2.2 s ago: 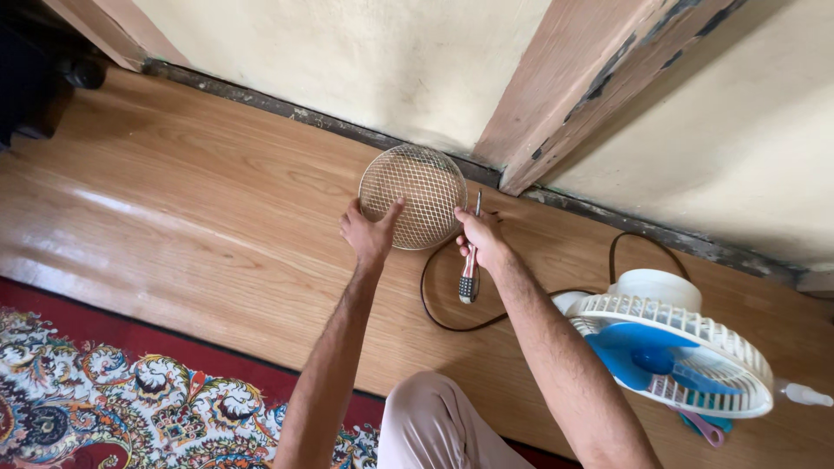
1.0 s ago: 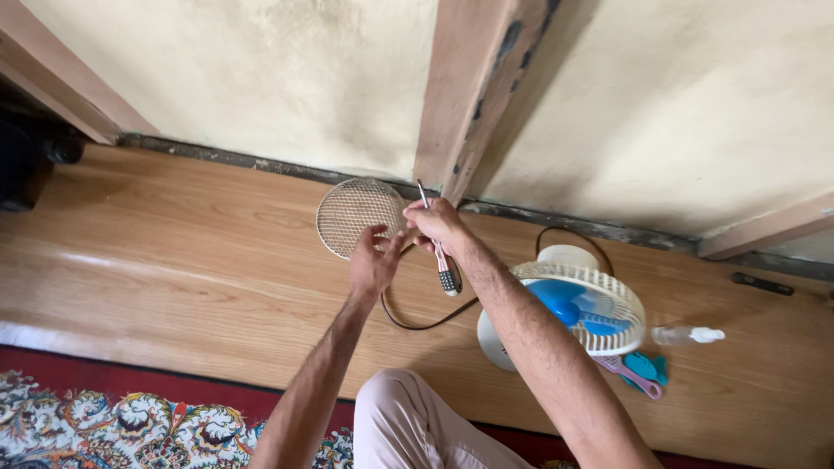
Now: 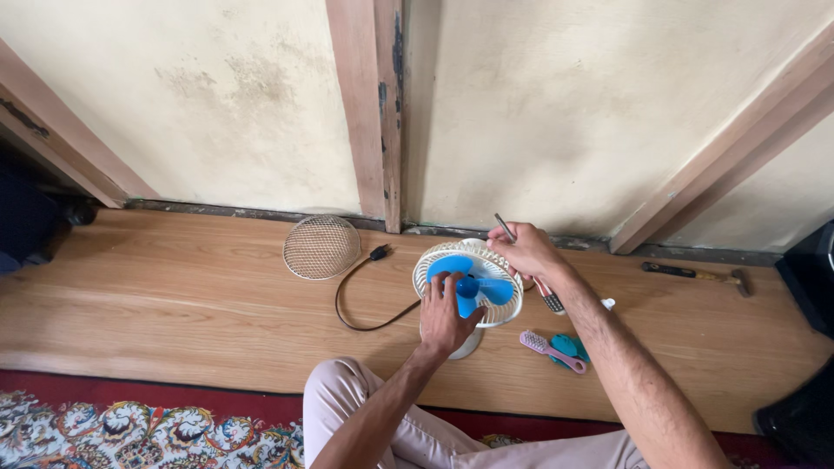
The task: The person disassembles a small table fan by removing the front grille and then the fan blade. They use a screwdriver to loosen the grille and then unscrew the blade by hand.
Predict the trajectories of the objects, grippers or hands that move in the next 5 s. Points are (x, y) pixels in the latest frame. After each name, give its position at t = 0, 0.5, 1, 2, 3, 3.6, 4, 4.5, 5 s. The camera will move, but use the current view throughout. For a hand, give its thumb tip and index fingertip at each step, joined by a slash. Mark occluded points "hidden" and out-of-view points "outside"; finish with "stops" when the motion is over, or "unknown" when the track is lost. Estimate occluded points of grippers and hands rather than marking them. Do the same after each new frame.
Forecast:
screwdriver with striped handle: (533, 271) (541, 311) (520, 344) (509, 364) (506, 338) stops
small white table fan: (467, 283) (468, 285) (472, 285) (475, 286) (466, 281) (467, 284) (466, 277) (462, 265) (453, 258)
blue plastic fan blade: (467, 287) (468, 288) (471, 288) (473, 289) (463, 283) (461, 284) (459, 277) (461, 260) (453, 249)
left hand: (483, 312)/(460, 273) (479, 297)/(459, 271) (483, 300)/(462, 276) (482, 295)/(456, 287) (477, 290)/(450, 279) (470, 302)/(472, 274) (465, 298)/(480, 274) (468, 279)/(476, 253) (469, 264)/(462, 236)
right hand: (491, 243)/(493, 237) (525, 274)/(517, 282) (506, 310)/(505, 323) (494, 315)/(494, 312) (504, 339)/(508, 345) (483, 325)/(487, 313) (479, 285)/(481, 255) (496, 264)/(484, 252) (489, 246)/(475, 234)

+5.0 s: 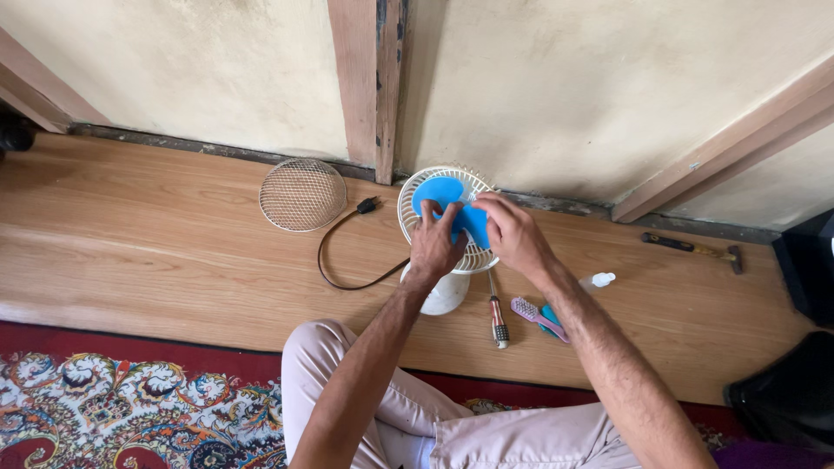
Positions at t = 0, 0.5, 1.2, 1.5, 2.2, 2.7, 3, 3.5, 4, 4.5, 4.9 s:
small white table fan: (450, 228) (452, 231) (450, 237) (447, 241) (450, 244) (449, 247) (448, 249) (443, 247) (447, 250) stops
blue plastic fan blade: (451, 219) (453, 227) (441, 236) (437, 238) (440, 244) (438, 246) (436, 246) (429, 241) (433, 246) stops
left hand: (464, 234)/(460, 203) (465, 240)/(449, 209) (456, 243)/(437, 222) (451, 240)/(439, 228) (453, 257)/(436, 227) (452, 249)/(443, 239) (447, 252)/(439, 239) (437, 247)/(433, 230) (441, 262)/(434, 237) (437, 259)/(430, 236) (436, 274)/(442, 245)
right hand: (490, 217)/(476, 203) (468, 265)/(463, 252) (468, 255)/(466, 209) (454, 255)/(465, 214) (458, 254)/(469, 217) (460, 259)/(468, 221) (453, 271)/(470, 221) (462, 276)/(471, 233) (452, 277)/(470, 229) (458, 282)/(467, 229) (452, 277)/(471, 230)

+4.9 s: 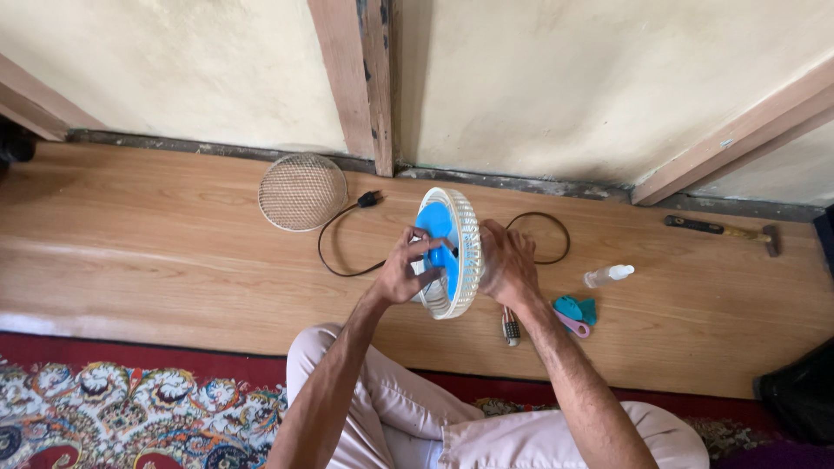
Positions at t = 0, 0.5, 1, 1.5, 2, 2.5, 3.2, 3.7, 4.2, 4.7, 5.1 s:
left hand: (442, 276)/(447, 245) (446, 275)/(440, 240) (449, 257)/(443, 244) (449, 242)/(446, 238) (449, 239)/(443, 237) (453, 265)/(443, 234) (450, 272)/(441, 241) (451, 254)/(442, 237) (451, 269)/(441, 238) (444, 273)/(442, 242) (444, 265)/(437, 239)

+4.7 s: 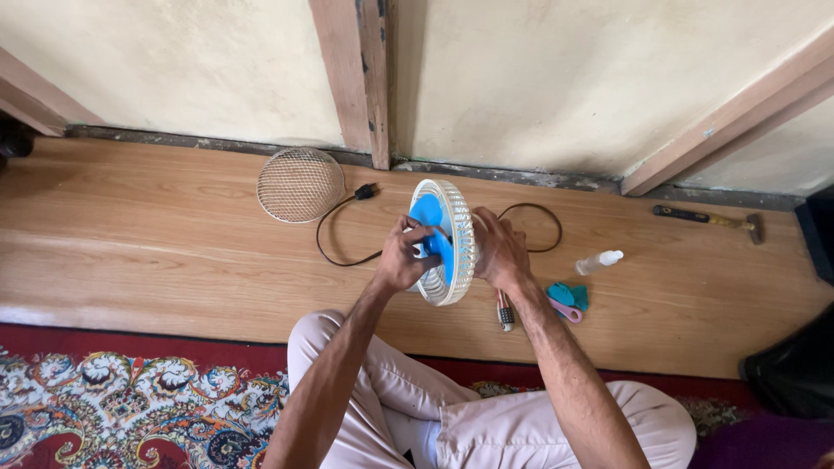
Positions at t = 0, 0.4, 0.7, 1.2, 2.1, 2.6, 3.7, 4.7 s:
left hand: (441, 263)/(439, 232) (441, 255)/(434, 230) (445, 259)/(434, 227) (439, 252)/(430, 227) (436, 250)/(428, 232) (437, 266)/(438, 238) (423, 256)/(442, 246) (448, 260)/(443, 226)

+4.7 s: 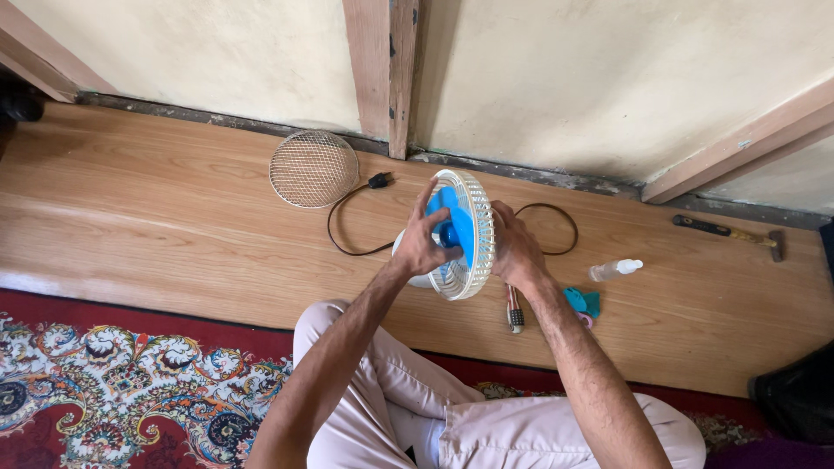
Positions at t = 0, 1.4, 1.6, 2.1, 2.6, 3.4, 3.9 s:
left hand: (462, 255)/(458, 219) (462, 259)/(461, 221) (453, 259)/(462, 234) (455, 260)/(462, 228) (455, 254)/(453, 227) (456, 251)/(453, 234) (441, 261)/(454, 238)
right hand: (471, 253)/(480, 210) (475, 261)/(483, 212) (476, 255)/(481, 209) (475, 259)/(485, 214) (475, 266)/(477, 208) (479, 263)/(472, 206) (495, 261)/(478, 208)

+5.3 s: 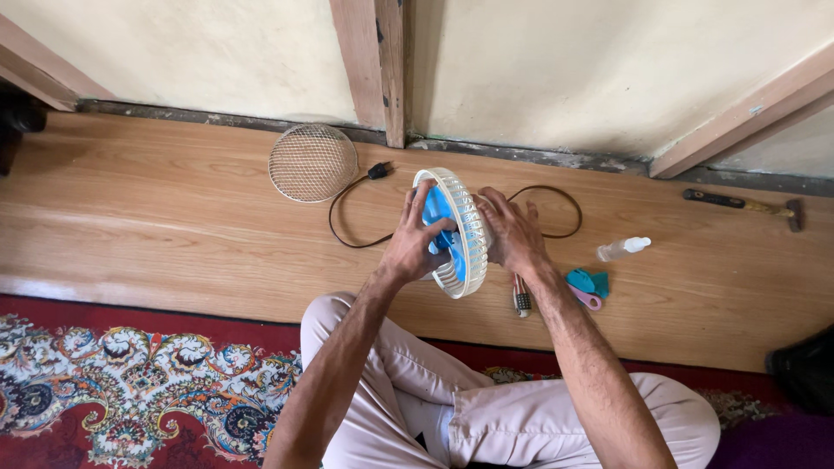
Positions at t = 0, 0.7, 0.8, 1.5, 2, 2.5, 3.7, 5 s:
small white table fan: (457, 233) (456, 237) (456, 237) (456, 237) (453, 238) (447, 238) (439, 237) (446, 239)
blue plastic fan blade: (442, 233) (442, 237) (442, 237) (441, 236) (432, 238) (425, 244) (420, 237) (423, 236)
left hand: (447, 255)/(454, 226) (446, 257)/(455, 230) (445, 255)/(454, 231) (449, 258)/(455, 224) (448, 260)/(444, 230) (440, 261)/(438, 213) (402, 237)/(388, 213) (414, 214)/(417, 198)
right hand: (477, 254)/(472, 196) (473, 250)/(470, 199) (473, 249)/(470, 200) (468, 254)/(470, 200) (468, 261)/(467, 202) (470, 269)/(459, 202) (471, 262)/(450, 197) (466, 278)/(465, 206)

